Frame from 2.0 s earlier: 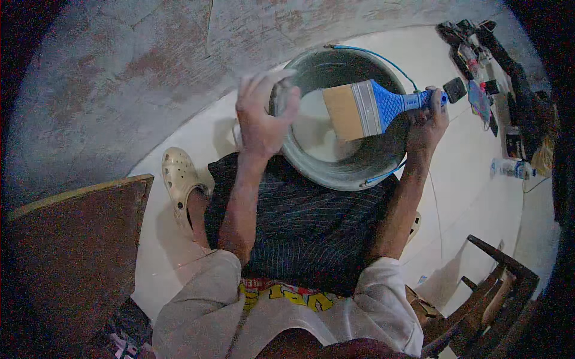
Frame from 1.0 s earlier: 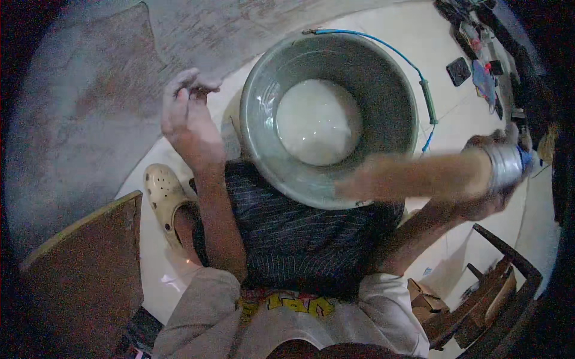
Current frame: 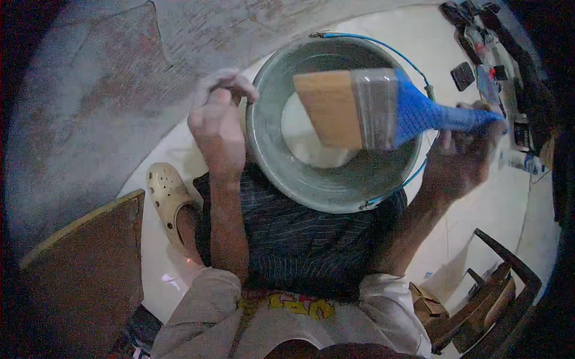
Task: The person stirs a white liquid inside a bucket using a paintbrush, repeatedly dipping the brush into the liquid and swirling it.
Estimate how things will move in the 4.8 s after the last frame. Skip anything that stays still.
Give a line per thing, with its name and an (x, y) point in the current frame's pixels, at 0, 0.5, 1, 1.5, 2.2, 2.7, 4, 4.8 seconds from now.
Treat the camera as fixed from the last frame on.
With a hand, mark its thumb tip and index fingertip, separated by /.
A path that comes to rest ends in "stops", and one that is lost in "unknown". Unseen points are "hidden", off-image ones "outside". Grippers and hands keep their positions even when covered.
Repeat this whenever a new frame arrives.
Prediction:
wide paintbrush with blue handle: (395, 109) (364, 102) (353, 101) (327, 116) (323, 133) (345, 105) (326, 132) (351, 99)
left hand: (219, 89)/(230, 73) (272, 84)/(272, 65) (291, 95)/(290, 71) (288, 105)/(284, 68) (282, 100)/(281, 69) stops
right hand: (468, 113)/(484, 101) (432, 78)/(423, 75) (358, 85)/(371, 77) (332, 127)/(334, 99) (333, 111)/(336, 100) (371, 83)/(379, 78) (354, 102)/(358, 109) (386, 77)/(389, 78)

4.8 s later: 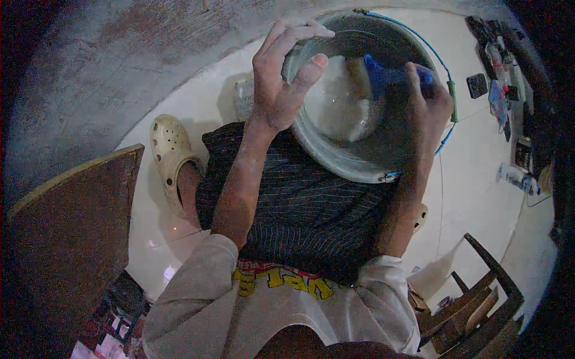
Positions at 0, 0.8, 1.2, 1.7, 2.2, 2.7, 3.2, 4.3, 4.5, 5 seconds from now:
wide paintbrush with blue handle: (378, 77) (344, 110) (346, 110) (357, 109) (382, 89) (378, 81) (360, 86) (360, 100) (366, 88) (371, 79)
left hand: (328, 58)/(326, 32) (325, 57)/(325, 32) (320, 55)/(327, 32) (323, 56)/(328, 31) (354, 60)/(342, 30) (351, 59)/(343, 35) (328, 46)/(331, 27) (329, 47)/(329, 27) (331, 46)/(334, 25) (330, 46)/(335, 26)
right hand: (416, 63)/(416, 66) (367, 81)/(369, 87) (378, 76)/(377, 86) (397, 71)/(394, 80) (427, 74)/(424, 62) (394, 67)/(398, 58) (378, 65)/(382, 65) (401, 59)/(395, 73) (415, 56)/(407, 67) (393, 60)/(394, 62)

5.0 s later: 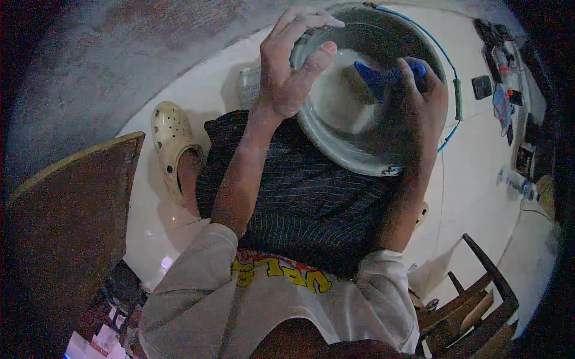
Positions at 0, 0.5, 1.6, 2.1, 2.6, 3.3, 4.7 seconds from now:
wide paintbrush with blue handle: (376, 79) (384, 76) (374, 80) (373, 78) (363, 81) (353, 90) (365, 87)
right hand: (401, 60)/(402, 63) (418, 57)/(417, 56) (392, 63)/(399, 61) (396, 62)/(402, 59) (392, 61)/(400, 61) (380, 64)/(387, 67) (397, 60)/(404, 67)

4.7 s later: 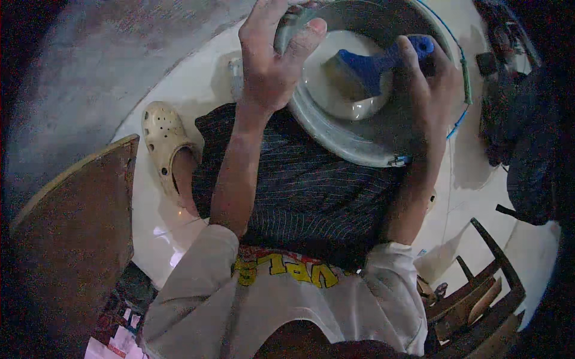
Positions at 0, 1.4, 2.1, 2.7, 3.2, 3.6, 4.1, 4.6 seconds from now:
wide paintbrush with blue handle: (367, 69) (348, 86) (360, 86) (361, 87) (359, 84) (357, 78) (348, 67) (345, 59)
small blue scrap: hidden hidden (302, 105) (302, 105) (302, 105) (302, 105) (298, 104) (296, 92)
left hand: (322, 21)/outside (313, 27)/(313, 5) (320, 32)/(317, 7) (308, 30)/(309, 9) (295, 29)/(295, 7) (286, 99)/(289, 87) (294, 104)/(281, 84) (288, 88)/(274, 74)
right hand: (402, 38)/(409, 45) (380, 45)/(381, 54) (412, 40)/(398, 54) (404, 69)/(416, 36) (424, 37)/(408, 40) (423, 30)/(407, 34) (407, 19)/(383, 28) (402, 13)/(382, 23)

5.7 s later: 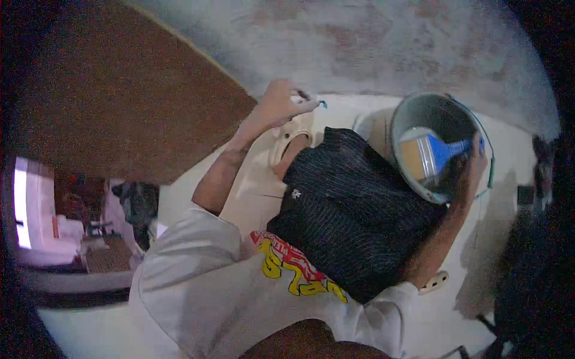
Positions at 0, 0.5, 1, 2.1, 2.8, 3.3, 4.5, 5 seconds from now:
wide paintbrush with blue handle: (438, 153) (463, 152) (440, 144) (428, 137) (427, 139) (416, 138) (417, 137) (444, 142)
small blue scrap: (323, 104) (233, 186) hidden hidden hidden hidden hidden hidden
left hand: (318, 108)/(312, 102) (215, 191)/(210, 189) (185, 214)/(180, 211) (400, 121)/(404, 119) (392, 120)/(396, 114) (388, 135)/(383, 114) (396, 143)/(392, 118) (389, 141)/(387, 115)
right hand: (472, 139)/(467, 137) (476, 141)/(476, 133) (455, 134)/(458, 125) (465, 143)/(457, 150) (458, 140)/(461, 150) (439, 136)/(444, 141) (449, 136)/(449, 140) (464, 141)/(467, 140)

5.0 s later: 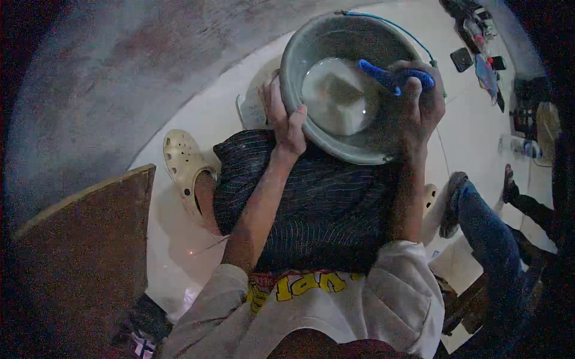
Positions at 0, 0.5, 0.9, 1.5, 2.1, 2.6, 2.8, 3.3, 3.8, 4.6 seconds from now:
wide paintbrush with blue handle: (382, 77) (357, 118) (360, 116) (360, 114) (361, 102) (372, 94) (368, 89) (381, 117) (359, 110) (402, 121)
left hand: (304, 107)/(279, 73) (296, 103)/(280, 69) (294, 105)/(274, 70) (293, 105)/(272, 69) (294, 104)/(272, 72) (315, 93)/(286, 64) (307, 91)/(277, 67) (289, 101)/(263, 65) (283, 98)/(259, 61) (288, 95)/(260, 60)
right hand: (414, 69)/(409, 59) (374, 67)/(364, 70) (377, 59)/(367, 69) (383, 53)/(370, 65) (424, 71)/(396, 65) (424, 62)/(409, 60) (434, 64)/(408, 57) (454, 70)/(429, 80) (450, 71)/(414, 70) (475, 83)/(447, 81)

